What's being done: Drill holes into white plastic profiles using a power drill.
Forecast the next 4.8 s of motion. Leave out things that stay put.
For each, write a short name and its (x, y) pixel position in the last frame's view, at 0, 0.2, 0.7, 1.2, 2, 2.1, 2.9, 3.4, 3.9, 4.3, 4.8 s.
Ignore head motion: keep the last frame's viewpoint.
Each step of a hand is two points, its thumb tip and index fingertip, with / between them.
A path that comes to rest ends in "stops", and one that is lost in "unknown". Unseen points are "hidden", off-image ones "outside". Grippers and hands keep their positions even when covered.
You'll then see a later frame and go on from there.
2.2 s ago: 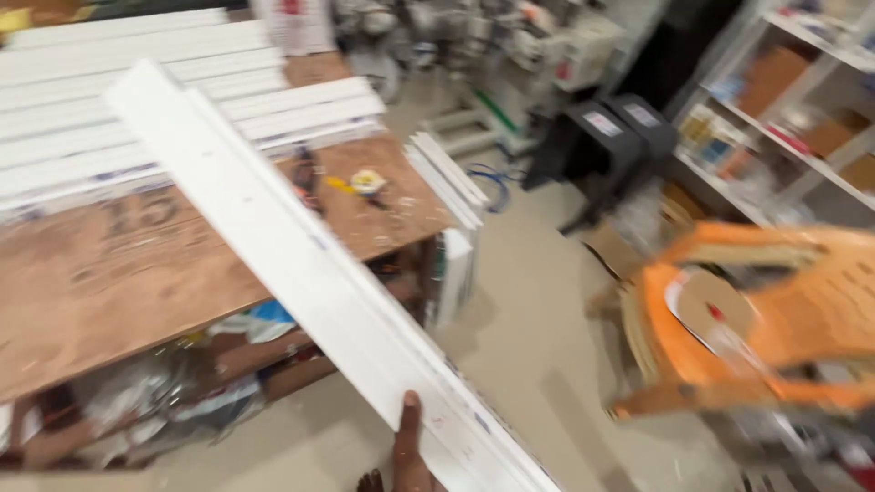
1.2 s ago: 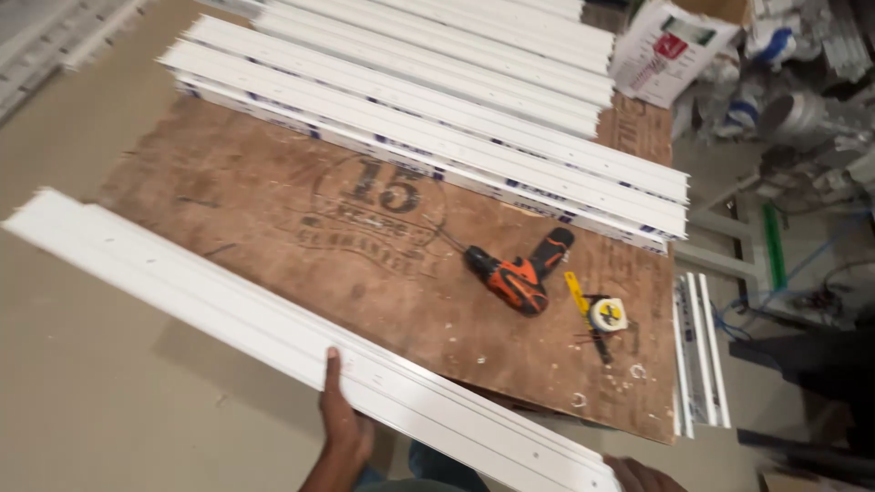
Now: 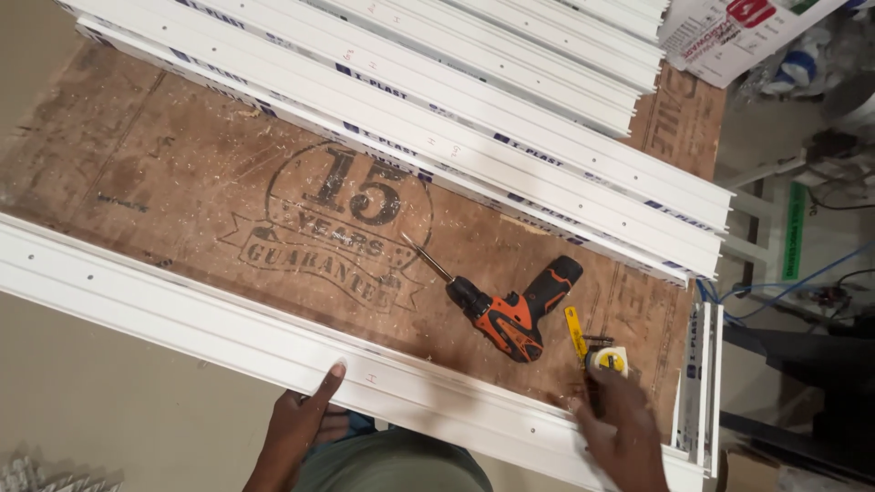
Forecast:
white plastic profile: (314, 364) (317, 358) (309, 351) (292, 345) (252, 340) (254, 346) (253, 336) (217, 298) (288, 304) (292, 292) (285, 286)
white plastic profile: (321, 336) (322, 330) (309, 326) hidden hidden hidden hidden (101, 407) (101, 407) (101, 407) (231, 349)
orange and black cordless drill: (509, 321) (509, 321) (509, 321) (509, 321) (560, 173) (579, 160) (603, 182) stops
tape measure with yellow tag: (608, 362) (603, 355) (612, 337) (607, 304) (649, 311) stops
left hand: (339, 368)/(325, 388) (337, 371)/(326, 391) (335, 367)/(326, 384) (336, 367)/(329, 386) (339, 366)/(339, 386) (337, 368)/(336, 387) (280, 357)/(283, 351) (275, 327)/(282, 325) (315, 289)/(313, 300) (278, 317)/(279, 312) (314, 377)/(307, 320)
right hand: (571, 420)/(595, 376) (584, 366)/(614, 327) (603, 341)/(603, 321) (590, 315)/(585, 282) (580, 206)/(584, 163) (592, 196)/(605, 152) (441, 411)/(432, 341) (455, 403)/(433, 322) (450, 347)/(450, 298) (444, 316)/(442, 290) (436, 383)/(440, 352)

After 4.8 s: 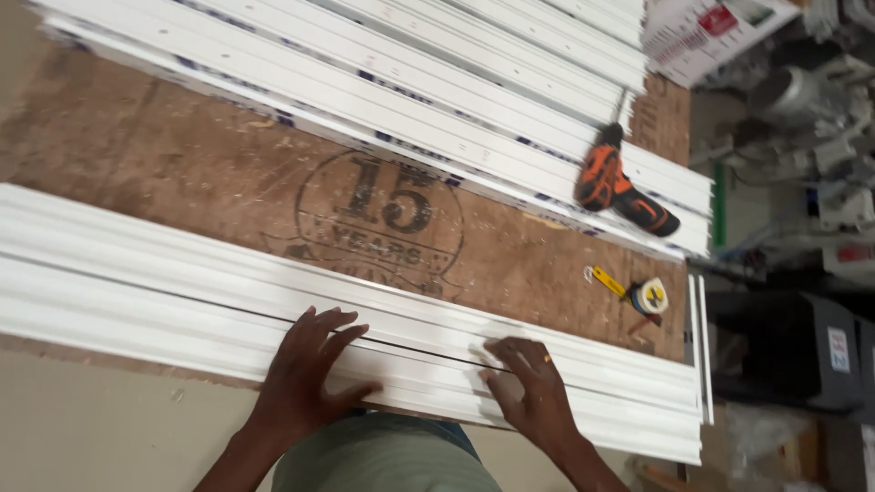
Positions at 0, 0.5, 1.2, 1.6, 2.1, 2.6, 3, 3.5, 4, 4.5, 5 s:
white plastic profile: (342, 294) (373, 321) (408, 329) (399, 328) stops
white plastic profile: (335, 362) (376, 377) (435, 393) (422, 394) (430, 396) (467, 438) (484, 469) (514, 468) (513, 471) (510, 489) (489, 456)
left hand: (372, 385)/(361, 328) (371, 420)/(389, 354) (387, 414)/(403, 332) (345, 406)/(363, 325) (355, 404)/(383, 342) (504, 469)/(541, 416) (517, 452)/(554, 420) (559, 432)/(574, 390) (571, 458)/(616, 408) (571, 491)/(619, 439) (558, 467)/(609, 442)
right hand: (489, 379)/(491, 349) (489, 444)/(511, 410) (548, 424)/(576, 389) (536, 455)/(557, 422) (558, 456)/(564, 444) (575, 473)/(584, 456) (614, 480)/(616, 441) (637, 462)/(640, 423) (633, 465)/(639, 428) outside/(629, 479) (594, 476)/(613, 463)

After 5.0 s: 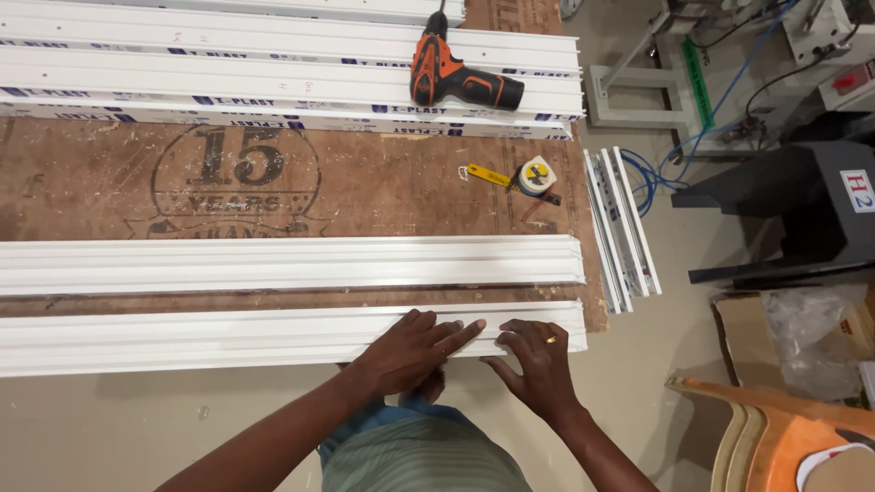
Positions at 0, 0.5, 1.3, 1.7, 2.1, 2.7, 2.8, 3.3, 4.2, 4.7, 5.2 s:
white plastic profile: (239, 339) (234, 327) (242, 324) (242, 322) (246, 314) (232, 320) (232, 315) (228, 322) (232, 317) stops
orange and black cordless drill: (440, 74) (440, 74) (440, 74) (440, 74) (440, 74) (437, 72) (440, 73) (480, 104) (610, 350) (601, 347) (590, 339)
left hand: (442, 361)/(479, 319) (428, 359)/(479, 309) (438, 344)/(484, 311) (441, 340)/(486, 312) (432, 341)/(482, 298) (454, 336)/(482, 279) (455, 337)/(483, 280) (448, 333)/(476, 270) (453, 335)/(462, 260) stops
right hand: (489, 361)/(502, 342) (490, 347)/(503, 317) (556, 306)/(582, 280) (558, 304)/(575, 282) (559, 302)/(576, 279) (482, 125)/(466, 61) (475, 112)/(446, 52) (477, 129)/(483, 60) (603, 375)/(595, 314) (592, 371)/(586, 310) (592, 370)/(574, 305)

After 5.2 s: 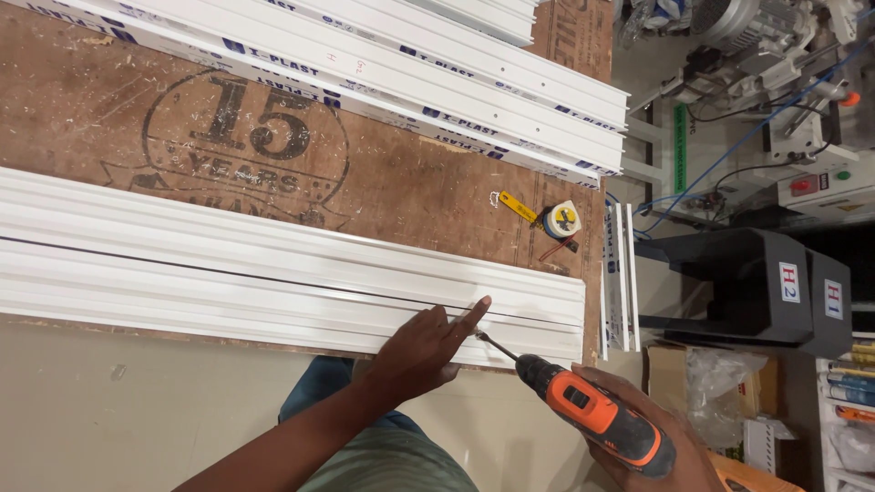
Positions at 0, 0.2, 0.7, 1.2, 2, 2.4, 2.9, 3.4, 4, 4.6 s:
orange and black cordless drill: (592, 410) (594, 406) (595, 407) (582, 364) (606, 345) (600, 339) (595, 344) (592, 342) (594, 338) (625, 361)
left hand: (447, 363)/(483, 299) (446, 363)/(484, 301) (449, 363)/(486, 301) (504, 359)/(510, 294) (638, 401)/(649, 305) (630, 387)/(638, 277) (628, 390)/(634, 274) (621, 386)/(627, 270) (626, 385)/(630, 270) (507, 335)/(504, 216)
right hand: (587, 440)/(580, 369) (583, 435)/(580, 364) (588, 437)/(584, 369) (574, 400)/(559, 342) (585, 385)/(576, 337) (583, 380)/(568, 333) (580, 392)/(561, 324) (581, 383)/(560, 324) (579, 378)/(560, 324) (585, 394)/(572, 333)

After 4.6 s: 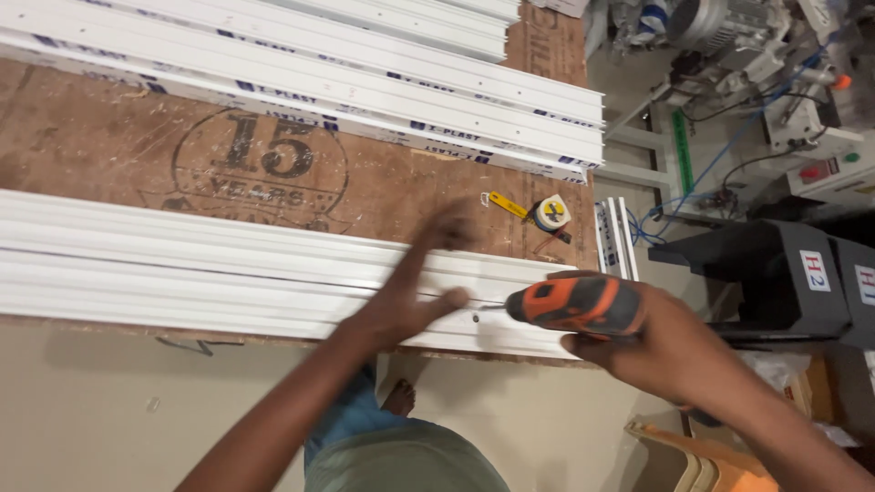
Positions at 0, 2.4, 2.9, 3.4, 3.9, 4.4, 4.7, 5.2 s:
white plastic profile: (226, 303) (159, 263) (124, 269) (139, 284) (134, 284) (139, 293) (153, 294) (170, 292)
orange and black cordless drill: (574, 303) hidden hidden hidden outside outside outside outside
left hand: (476, 301)/(464, 202) outside outside outside outside outside outside outside

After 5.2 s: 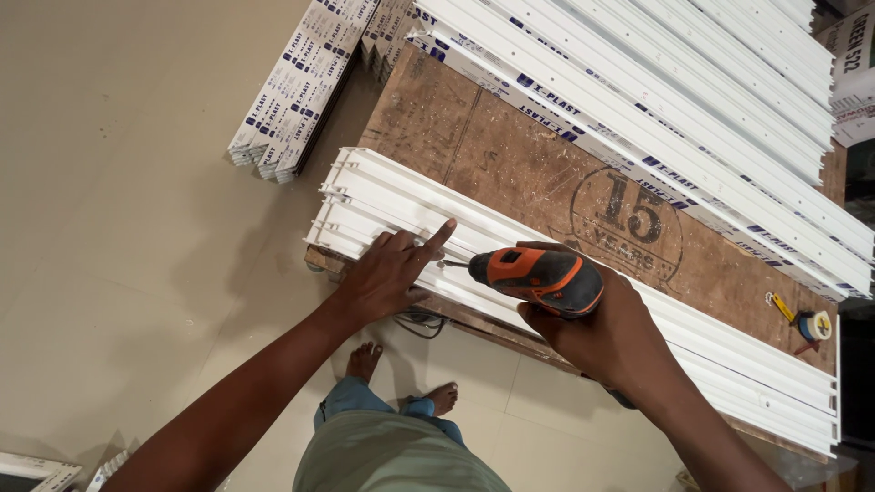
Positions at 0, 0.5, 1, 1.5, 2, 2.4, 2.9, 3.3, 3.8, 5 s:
white plastic profile: (574, 335) (587, 340) (587, 340) (587, 340) (587, 340) (587, 340) (587, 340) (587, 340) (582, 353) (585, 360)
orange and black cordless drill: (541, 276) (538, 261) (536, 254) (536, 255) (535, 257) (533, 257) (528, 255) (659, 340) outside outside
left hand: (427, 300)/(449, 222) (504, 263)/(520, 170) (568, 263)/(577, 240) (573, 265)/(573, 237) (570, 265)/(576, 234) (573, 265)/(576, 236) (531, 242)/(557, 189) (430, 228)/(433, 200) (584, 328)/(589, 298) (657, 423)/(698, 380)
right hand: (519, 310)/(526, 269) (511, 298)/(525, 268) (509, 290)/(530, 257) (523, 299)/(535, 263) (525, 297)/(536, 268) (524, 295)/(532, 267) (521, 301)/(534, 260) (618, 365)/(638, 303) outside outside

